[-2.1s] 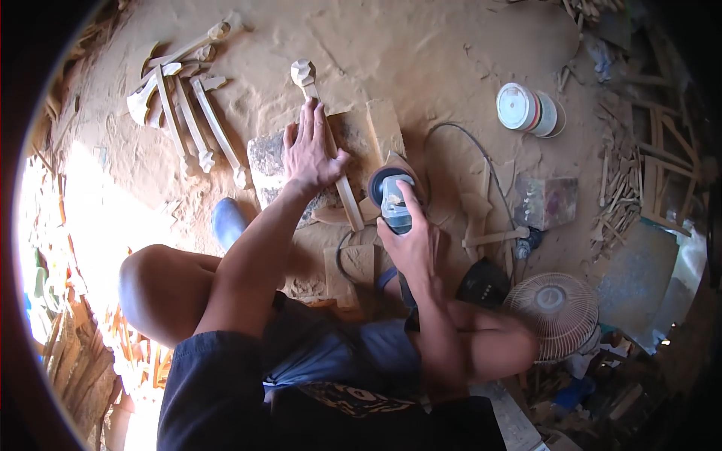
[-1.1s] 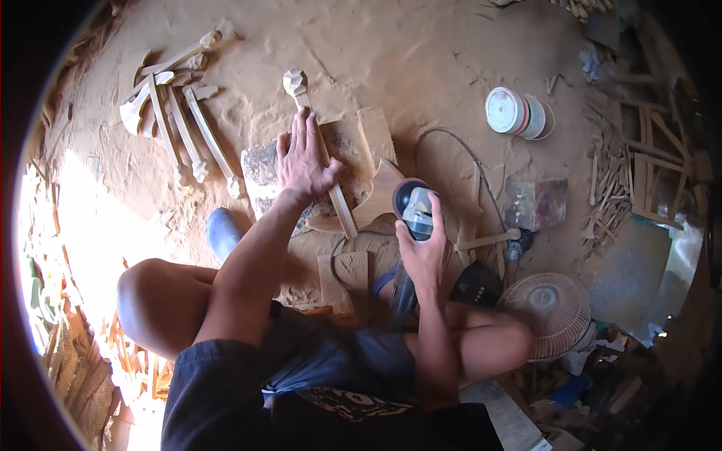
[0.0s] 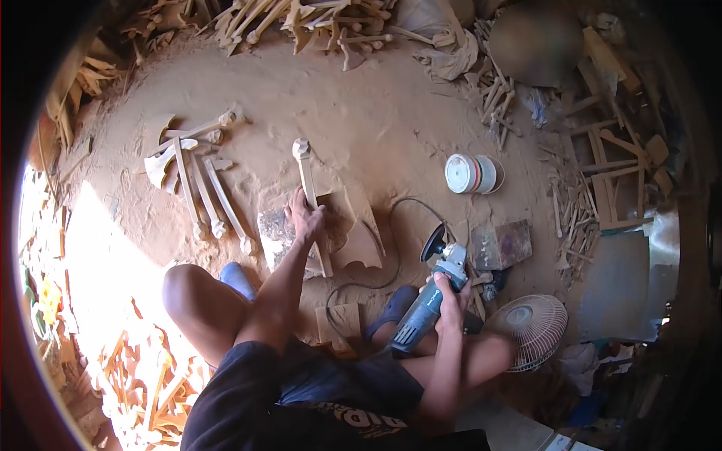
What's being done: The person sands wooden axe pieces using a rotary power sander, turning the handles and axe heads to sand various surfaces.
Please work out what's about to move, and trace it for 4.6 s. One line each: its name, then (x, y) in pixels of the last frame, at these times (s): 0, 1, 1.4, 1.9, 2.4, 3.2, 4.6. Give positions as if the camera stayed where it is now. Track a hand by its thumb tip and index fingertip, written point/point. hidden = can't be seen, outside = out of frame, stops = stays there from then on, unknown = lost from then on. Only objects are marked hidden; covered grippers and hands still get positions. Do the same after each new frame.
wooden axe with knobbed handle: (315, 220) (281, 217) (282, 217) (283, 217) (284, 218) (283, 220) (288, 226)
blue rotary power sander: (434, 293) (337, 244) (337, 242) (337, 243) (341, 246) (318, 272) (399, 261)
left hand: (327, 208)/(307, 187) (289, 193)/(285, 205) (290, 193)/(285, 204) (293, 194)/(287, 202) (293, 196)/(289, 203) (293, 195)/(288, 204) (278, 201)/(283, 204)
right hand: (436, 275)/(455, 261) (330, 257)/(321, 220) (332, 253)/(324, 215) (332, 254)/(325, 217) (336, 256)/(330, 219) (312, 282)/(306, 246) (384, 262)/(403, 224)

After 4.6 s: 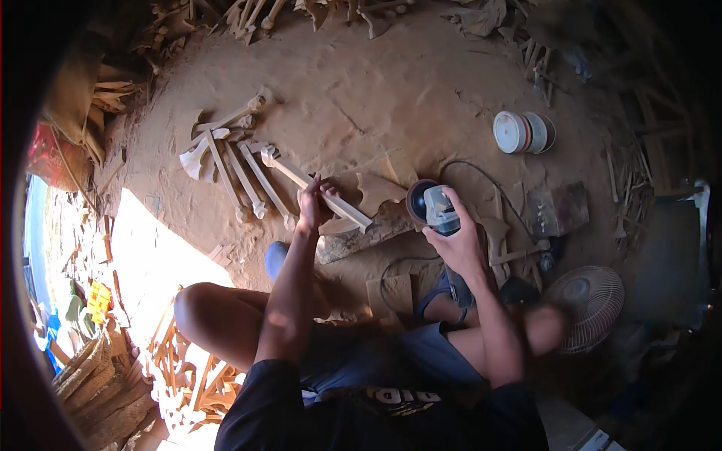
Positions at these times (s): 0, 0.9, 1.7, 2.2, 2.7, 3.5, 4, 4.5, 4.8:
wooden axe with knobbed handle: (328, 198) (341, 218) (339, 218) (340, 216) (342, 218) (341, 218) (340, 218) stops
blue rotary power sander: (444, 228) (448, 247) (454, 246) (429, 252) (430, 251) (436, 249) (429, 245) (471, 236) (571, 235)
left hand: (315, 174)/(320, 178) (334, 187)/(331, 193) (335, 191)/(333, 196) (334, 189)/(335, 194) (333, 191)/(333, 198) (334, 190)/(334, 198) (340, 195)/(339, 198) stops
right hand: (429, 230)/(446, 187) (432, 242)/(444, 212) (437, 239)/(454, 209) (412, 258)/(423, 216) (409, 252)/(421, 214) (421, 245)/(437, 211) (412, 241)/(425, 206) (455, 230)/(483, 192) (564, 221)/(596, 188)

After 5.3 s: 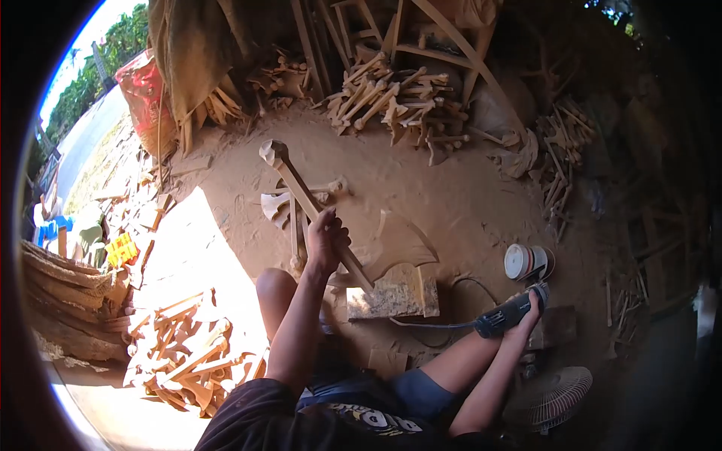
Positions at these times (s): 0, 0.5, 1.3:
wooden axe with knobbed handle: (334, 240) (185, 314) (195, 383)
blue rotary power sander: (513, 310) (483, 282) (479, 279)
left hand: (331, 208)/(327, 223) (167, 294)/(170, 301) (186, 374)/(179, 377)
right hand: (535, 289)/(527, 292) (499, 256)/(496, 255) (500, 253)/(497, 248)

